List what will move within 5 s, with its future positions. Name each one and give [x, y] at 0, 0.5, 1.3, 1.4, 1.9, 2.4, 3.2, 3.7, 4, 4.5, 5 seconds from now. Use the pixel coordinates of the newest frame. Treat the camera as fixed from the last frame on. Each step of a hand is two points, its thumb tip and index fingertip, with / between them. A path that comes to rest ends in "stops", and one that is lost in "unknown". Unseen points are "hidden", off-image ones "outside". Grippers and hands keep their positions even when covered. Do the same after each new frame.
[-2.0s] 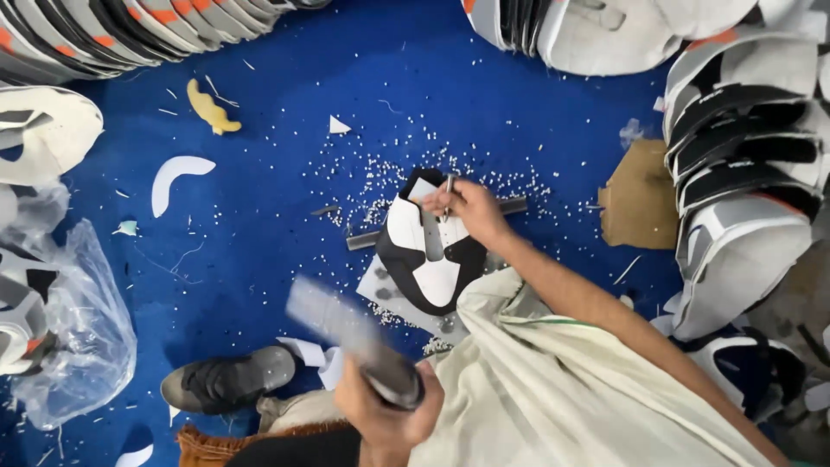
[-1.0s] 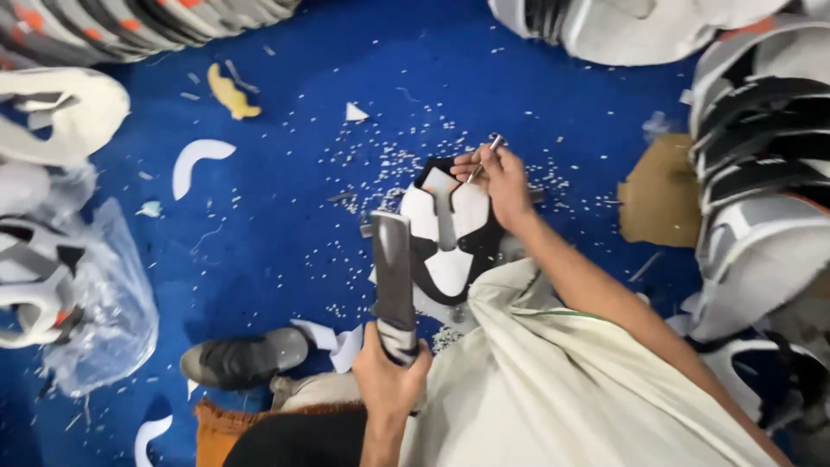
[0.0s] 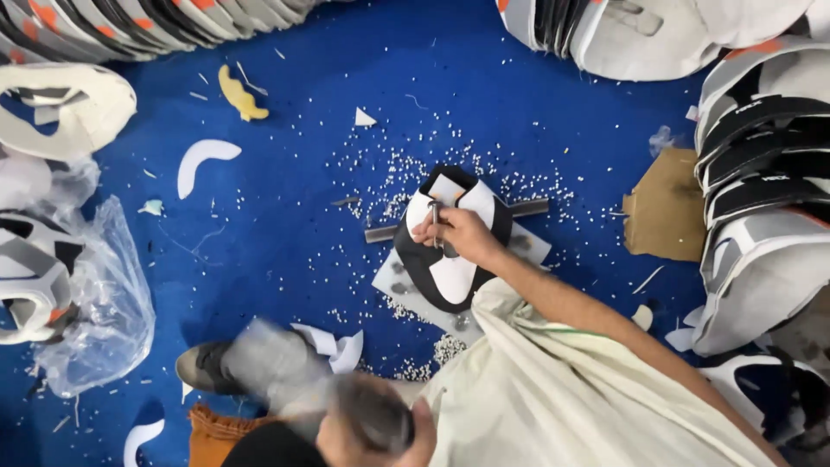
flat metal striking bar with wrapped handle: [318, 387] [369, 310] [412, 275] [403, 280] [400, 283] [402, 292] [427, 354] stops
small metal hole punch: [436, 223] [439, 201] [444, 191] [445, 190] [438, 191] [441, 207] [521, 187] [569, 247] [594, 219] hidden hidden
black and white shoe upper: [451, 240] [451, 240] [451, 240] [451, 240] [451, 240] [451, 240] [320, 149] hidden hidden hidden hidden
white and grey shoe upper with blue stripes: [760, 275] [760, 275] [760, 275] [760, 275] [760, 275] [760, 275] [760, 275] [760, 275] [760, 275] [790, 274] [650, 212]
left hand: [420, 394]/[377, 377] [425, 363]/[393, 347] [428, 333]/[400, 322] [425, 337]/[396, 325] [422, 337]/[394, 323] [422, 348]/[391, 336] [330, 213]/[319, 213] [418, 267]/[399, 241] [429, 268]/[404, 239] [428, 302]/[415, 276] unknown
right hand: [430, 222]/[425, 225] [434, 209]/[427, 215] [444, 220]/[423, 208] [437, 205]/[427, 197] [430, 197]/[422, 193] [436, 207]/[424, 199] [515, 204]/[504, 194] [566, 245]/[555, 229] [587, 219]/[578, 211] [784, 196]/[785, 194] [586, 238]/[602, 205]

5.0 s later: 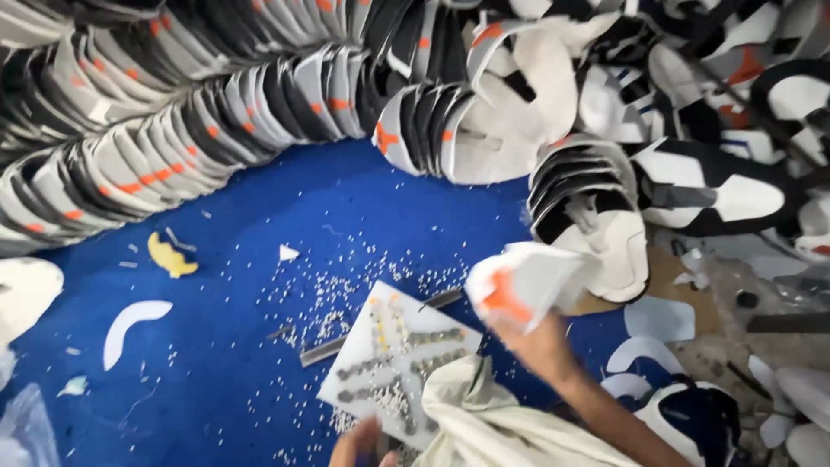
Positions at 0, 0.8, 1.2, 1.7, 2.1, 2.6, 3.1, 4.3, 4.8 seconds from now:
flat metal striking bar with wrapped handle: [380, 465] [380, 465] [383, 464] [387, 462] [345, 452] [391, 390] outside [382, 365] [382, 369]
small metal hole punch: hidden hidden [444, 352] [407, 314] [405, 316] [411, 334] [409, 308] [403, 302] [408, 289]
white and grey shoe upper with blue stripes: [529, 285] [391, 295] [397, 317] stops
right hand: [495, 314]/[500, 283] [429, 292]/[411, 272] [454, 347]/[425, 331] [401, 316]/[400, 317] [406, 318]/[400, 319] [408, 336]/[394, 328] [404, 316]/[396, 315] [407, 298]/[393, 295] [407, 288]/[396, 284]

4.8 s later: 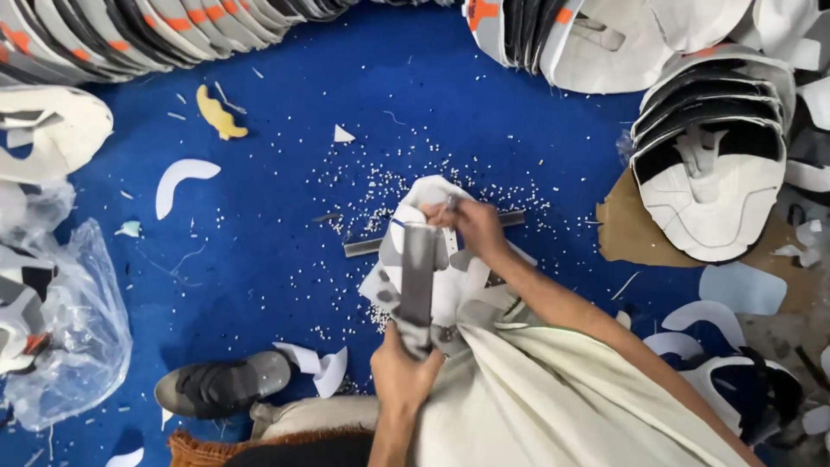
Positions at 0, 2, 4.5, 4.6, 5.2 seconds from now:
flat metal striking bar with wrapped handle: [416, 288] [347, 377] [347, 377] [350, 392] [339, 344]
small metal hole punch: [450, 210] [453, 222] [473, 245] [485, 234] [411, 231]
right hand: [448, 209]/[437, 203] [445, 224]/[442, 223] [469, 235]/[460, 236] [483, 233]/[473, 234] [406, 243]/[401, 243]

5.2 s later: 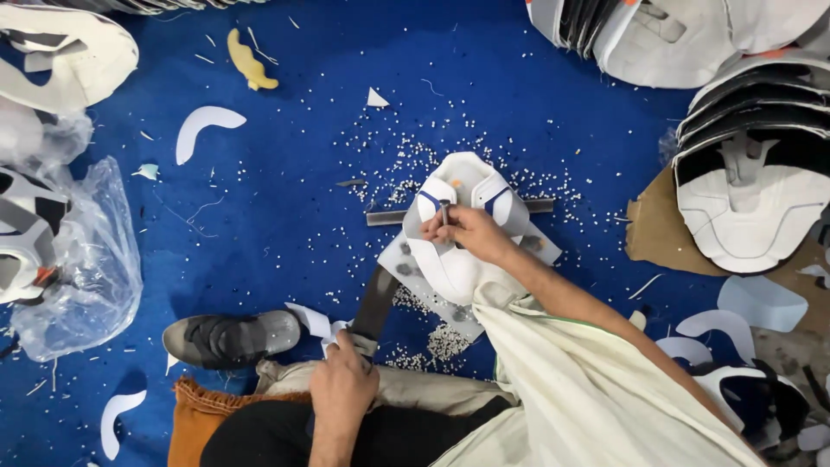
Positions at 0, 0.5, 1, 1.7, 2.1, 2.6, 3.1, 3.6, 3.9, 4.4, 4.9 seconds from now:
flat metal striking bar with wrapped handle: [366, 324] [365, 311] [412, 292] [373, 301] [366, 318] [415, 291] [381, 308] [364, 410] [400, 285] [392, 279] [395, 280]
small metal hole punch: [446, 218] [444, 217] [447, 237] [451, 212] [451, 219] [464, 221] [449, 204] [443, 226] [454, 185] [455, 178] [455, 176]
left hand: [372, 368]/[342, 337] [406, 394]/[366, 356] [427, 344]/[402, 333] [411, 350]/[386, 336] [417, 365]/[381, 346] [427, 348]/[400, 333] [416, 357]/[391, 347] [410, 361]/[386, 363] [430, 348]/[399, 332] [428, 335]/[399, 322] [433, 334]/[404, 319]
right hand: [439, 229]/[434, 229] [443, 227]/[432, 219] [443, 242]/[429, 226] [447, 227]/[443, 227] [450, 226]/[437, 218] [455, 218]/[447, 215] [443, 216]/[438, 216] [448, 228]/[431, 219] [446, 195]/[440, 197] [443, 190]/[435, 188] [449, 181]/[441, 182]

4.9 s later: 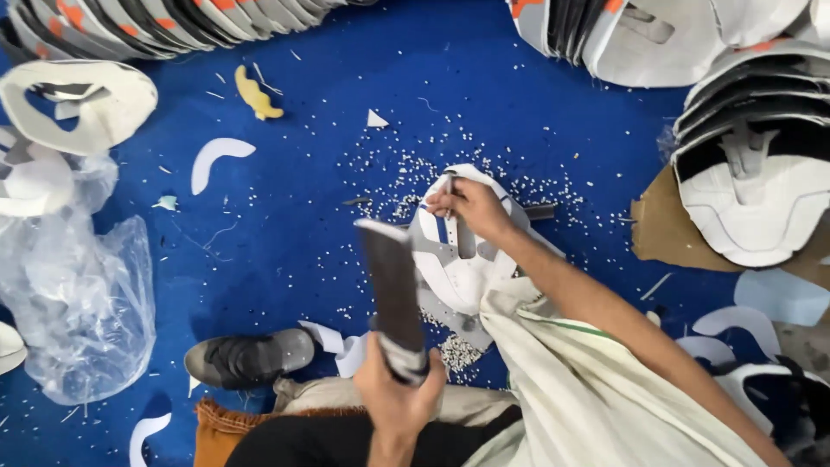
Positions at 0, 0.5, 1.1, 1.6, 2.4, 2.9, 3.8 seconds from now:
flat metal striking bar with wrapped handle: [393, 298] [382, 303] [417, 385] [417, 385] [417, 385] [417, 385] [419, 359]
small metal hole punch: [449, 195] [449, 182] [544, 181] hidden hidden hidden [477, 234]
white and grey shoe upper with blue stripes: [467, 239] [467, 239] [467, 239] [474, 264] outside outside hidden
black and white shoe upper: [750, 191] [750, 191] [750, 191] [749, 230] [478, 331] [449, 210] [464, 245]
left hand: [435, 351]/[405, 337] [429, 361]/[396, 348] [419, 362]/[391, 340] [442, 258]/[407, 245] [416, 338]/[407, 315] [429, 259]/[442, 233] [430, 416]/[402, 356]
right hand: [443, 199]/[435, 201] [440, 189]/[434, 192] [535, 184]/[524, 183] [726, 177]/[740, 171] [523, 315]/[517, 267] [492, 219]/[469, 192] [473, 233]/[471, 234]

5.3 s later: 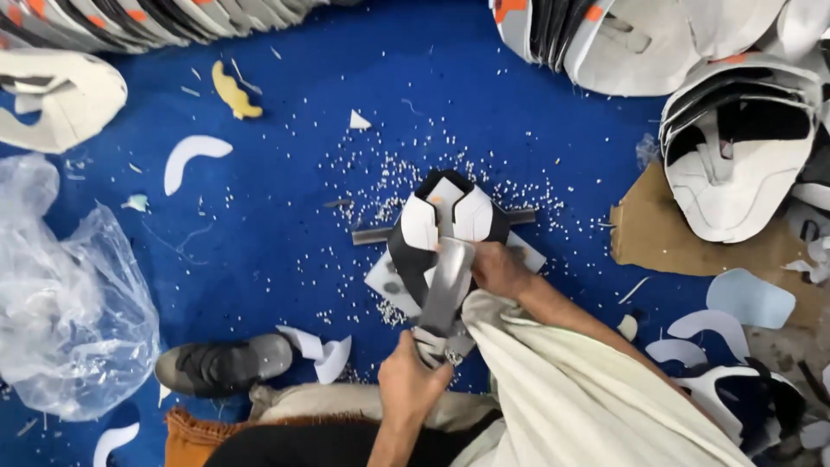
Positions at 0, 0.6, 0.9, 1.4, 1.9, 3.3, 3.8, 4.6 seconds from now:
flat metal striking bar with wrapped handle: [444, 298] [379, 435] [405, 292] [416, 292] [414, 286] [320, 361] [377, 306] [320, 416]
small metal hole punch: hidden [457, 235] [465, 211] [474, 207] [476, 195] [428, 231] [438, 224] [430, 215]
left hand: [444, 364]/[416, 338] [441, 374]/[408, 355] [438, 354]/[409, 335] [442, 346]/[413, 325] [441, 344]/[413, 324] [409, 401]/[365, 373] [411, 359]/[384, 349] [406, 367]/[371, 350]
right hand: [455, 258]/[444, 245] [454, 235]/[448, 235] [457, 226]/[450, 226] [460, 218]/[456, 219] [465, 205]/[459, 208] [424, 238]/[419, 241] [429, 228]/[423, 230] [424, 221]/[417, 221]

